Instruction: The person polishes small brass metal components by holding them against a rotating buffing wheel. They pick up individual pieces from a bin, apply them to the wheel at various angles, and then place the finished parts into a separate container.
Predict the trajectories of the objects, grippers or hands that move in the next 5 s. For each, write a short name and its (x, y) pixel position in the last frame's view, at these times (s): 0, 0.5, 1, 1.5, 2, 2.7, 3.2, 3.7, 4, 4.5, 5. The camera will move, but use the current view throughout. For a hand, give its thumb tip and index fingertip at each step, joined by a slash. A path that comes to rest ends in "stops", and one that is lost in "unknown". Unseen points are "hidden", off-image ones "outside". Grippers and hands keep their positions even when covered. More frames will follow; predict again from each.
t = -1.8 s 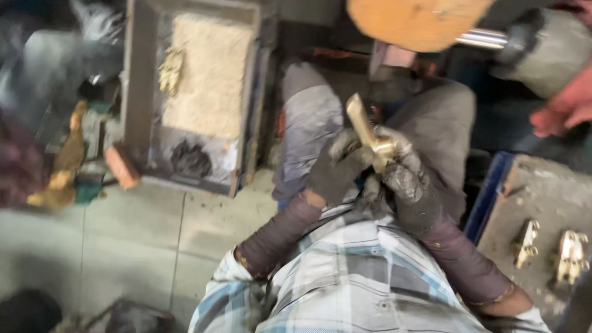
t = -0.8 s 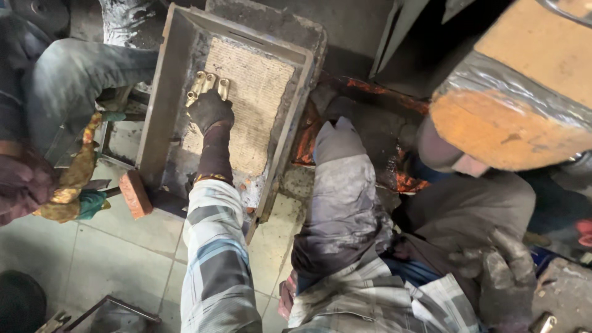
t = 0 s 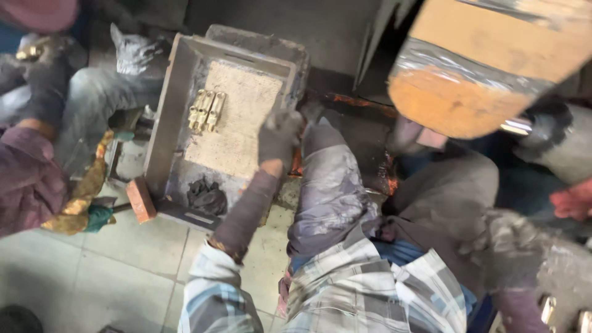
brass faucet body: outside outside outside outside outside (466, 221) (463, 228) (400, 162) (396, 157) (394, 154) (397, 158)
reddish polishing compound bar: outside outside outside outside outside outside outside (515, 330) (525, 322) (518, 207) (405, 192)
left hand: (296, 119)/(294, 117) (372, 161)/(372, 155) (364, 133)/(364, 130) (374, 146)/(373, 141) (373, 141)/(371, 136) (452, 221)/(457, 208) (474, 233)/(467, 216) (403, 144)/(399, 148) (391, 141)/(390, 146) (375, 142)/(377, 148) (379, 145)/(381, 151)
right hand: (489, 223)/(478, 215) (546, 266)/(541, 254) outside outside outside (470, 240)/(473, 204) (473, 246)/(492, 207) (511, 331)/(526, 327) (523, 321)/(540, 324) (547, 220)/(522, 187) (413, 172)/(405, 171)

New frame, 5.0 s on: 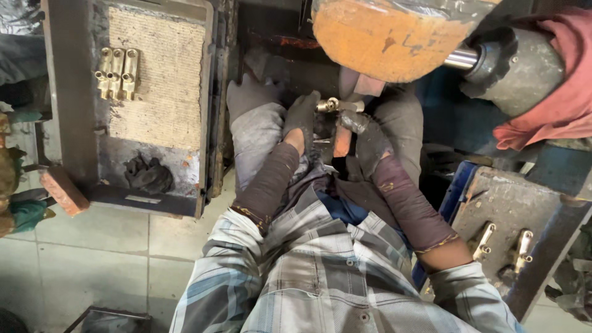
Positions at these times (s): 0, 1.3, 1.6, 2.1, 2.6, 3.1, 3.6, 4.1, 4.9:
brass faucet body: (339, 106) (356, 111) (388, 138) (389, 172) (345, 99) (349, 107) (341, 111) (348, 102) (343, 102)
reddish polishing compound bar: (342, 141) (432, 261) (442, 271) stops
left hand: (316, 92)/(320, 99) (329, 87)/(339, 101) (363, 109)/(369, 123) (363, 127)/(378, 137) (322, 75)/(335, 87) (325, 81)/(338, 87) (319, 87)/(327, 95) (325, 75)/(337, 84) (322, 76)/(337, 88)
right hand: (348, 119)/(341, 118) (441, 254)/(441, 261) (466, 221)/(471, 214) (396, 207)/(407, 174) (350, 115)/(359, 111) (347, 118)/(341, 115) (344, 127)/(347, 122) (353, 110)/(346, 120) (355, 113)/(348, 124)

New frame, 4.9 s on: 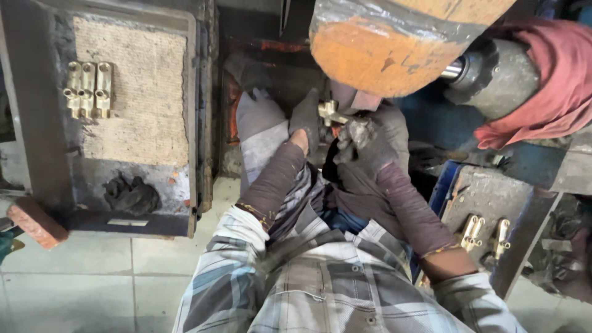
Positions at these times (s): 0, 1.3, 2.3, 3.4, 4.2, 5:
brass faucet body: (335, 115) (345, 128) (338, 110) (337, 108) (358, 117) (420, 188)
left hand: (314, 90)/(328, 100) (311, 106)/(319, 110) (328, 102)/(322, 99) (330, 96)/(327, 100) (334, 123)/(336, 128) (290, 137)/(281, 118)
right hand: (349, 127)/(342, 137) (360, 143)/(354, 142) (337, 112)/(328, 109) (329, 119)/(323, 113) (368, 132)/(353, 130) (429, 240)/(388, 193)

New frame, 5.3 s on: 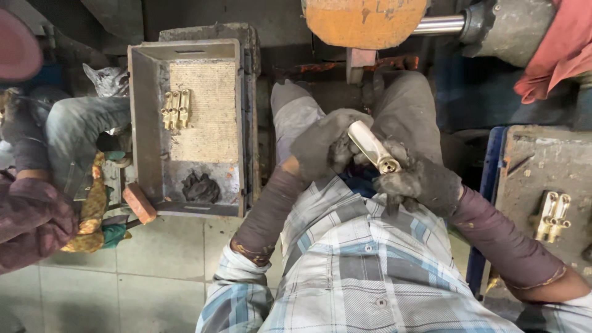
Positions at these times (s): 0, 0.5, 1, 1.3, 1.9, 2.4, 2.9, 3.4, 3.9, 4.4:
brass faucet body: (373, 148) (391, 149) (361, 107) (348, 95) (347, 98) (345, 97) (349, 97) (347, 100) (351, 103) (364, 96)
left hand: (334, 116)/(357, 120) (347, 148)/(371, 145) (335, 99)/(347, 115) (325, 86)/(337, 99) (325, 92)/(335, 102) (319, 90)/(333, 100) (324, 88)/(339, 100) (321, 95)/(326, 108) (324, 102)/(325, 111) (335, 89)/(350, 108)
right hand: (386, 183)/(369, 145) (421, 137)/(416, 130) (386, 85)/(375, 99) (368, 71)/(358, 86) (367, 80)/(357, 87) (370, 82)/(363, 86) (365, 84)/(362, 81) (369, 85)/(365, 85) (369, 90)/(364, 91) (388, 76)/(382, 87)

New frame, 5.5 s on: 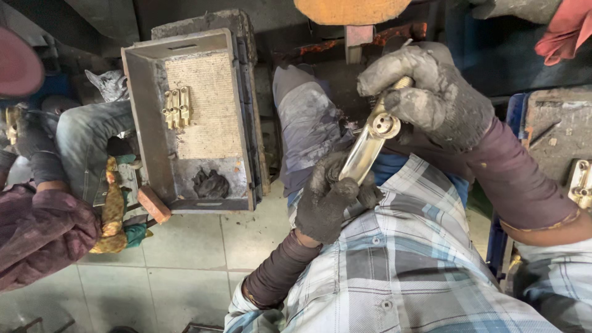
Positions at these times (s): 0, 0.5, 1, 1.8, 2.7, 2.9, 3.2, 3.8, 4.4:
brass faucet body: (370, 143) (369, 140) (366, 122) (360, 106) (368, 126) (378, 140) (378, 126) (363, 98) (358, 89)
left hand: (348, 183)/(355, 159) (353, 100)/(358, 93) (346, 100)/(356, 102) (338, 83)/(360, 78) (333, 107)/(352, 99) (339, 115)/(363, 109) (344, 101)/(363, 100) (339, 71)/(359, 83) (336, 73)/(358, 75)
right hand: (394, 105)/(375, 88) (388, 170)/(358, 143) (373, 143)/(358, 136) (358, 121)/(349, 106) (387, 136)/(370, 130) (394, 152)/(376, 148) (394, 131)/(378, 138) (357, 83)/(351, 92) (355, 100)/(348, 91)

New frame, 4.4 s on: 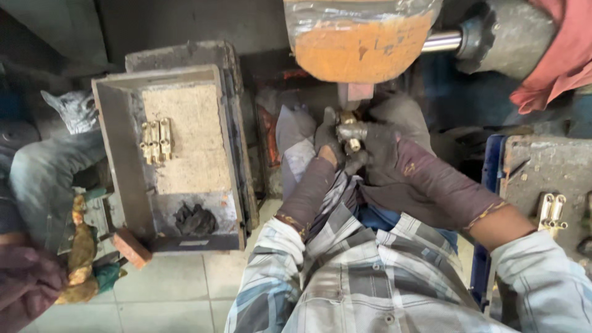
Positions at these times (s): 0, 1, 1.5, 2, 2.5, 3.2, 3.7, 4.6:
brass faucet body: (351, 131) (347, 138) (386, 190) (404, 200) (366, 147) (345, 126) (344, 123) (349, 123)
left hand: (328, 113)/(349, 116) (325, 133)/(329, 127) (333, 180)/(351, 168) (361, 203)/(372, 178) (336, 141)/(344, 134) (315, 114)/(322, 114) (315, 115)/(323, 116) (322, 112)/(330, 114)
right hand: (351, 145)/(344, 135) (367, 165)/(351, 154) (437, 202)/(405, 179) (454, 201)/(430, 183) (398, 144)/(382, 142) (370, 128)/(370, 128) (370, 128)/(363, 119) (369, 127)/(364, 125)

